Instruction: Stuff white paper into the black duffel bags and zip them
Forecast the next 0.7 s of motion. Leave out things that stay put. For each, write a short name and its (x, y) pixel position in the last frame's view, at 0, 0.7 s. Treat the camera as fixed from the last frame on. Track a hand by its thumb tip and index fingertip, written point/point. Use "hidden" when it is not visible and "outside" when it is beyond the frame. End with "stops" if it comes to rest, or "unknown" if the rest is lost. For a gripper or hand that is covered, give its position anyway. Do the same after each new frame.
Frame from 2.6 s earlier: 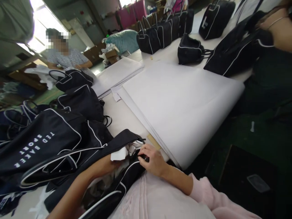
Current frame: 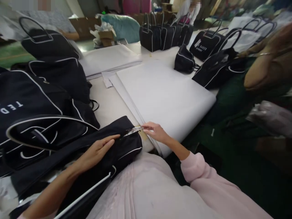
black duffel bag with white piping: (94, 165) (96, 159)
left hand: (116, 141)/(120, 137) (121, 141)/(119, 143)
right hand: (143, 132)/(140, 128) (135, 127)/(133, 124)

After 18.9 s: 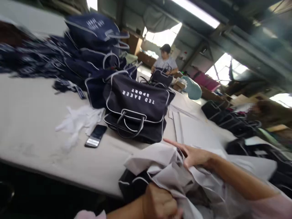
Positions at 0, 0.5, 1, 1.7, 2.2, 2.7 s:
black duffel bag with white piping: (153, 192) (160, 190) (170, 216) outside (170, 205) (171, 212)
large white paper sheet: (187, 176) (195, 179) (220, 202) (226, 202) outside (229, 204)
left hand: (183, 212)/(174, 209) (178, 205)/(170, 217) unknown
right hand: (187, 172)/(165, 147) (162, 191)/(158, 179) (159, 186)/(158, 182) (158, 178)/(156, 177) (171, 179)/(168, 167) (167, 164)/(166, 162)

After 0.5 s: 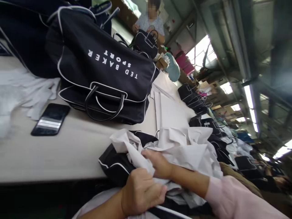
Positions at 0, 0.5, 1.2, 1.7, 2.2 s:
black duffel bag with white piping: (144, 173) (150, 184) (153, 188) (150, 177) (151, 182)
large white paper sheet: (176, 155) (187, 164) (192, 164) (194, 175) (193, 164)
right hand: (144, 168)/(140, 158) (141, 165)/(140, 161) (140, 158)/(138, 156) (152, 155)/(149, 145) (149, 143)/(148, 141)

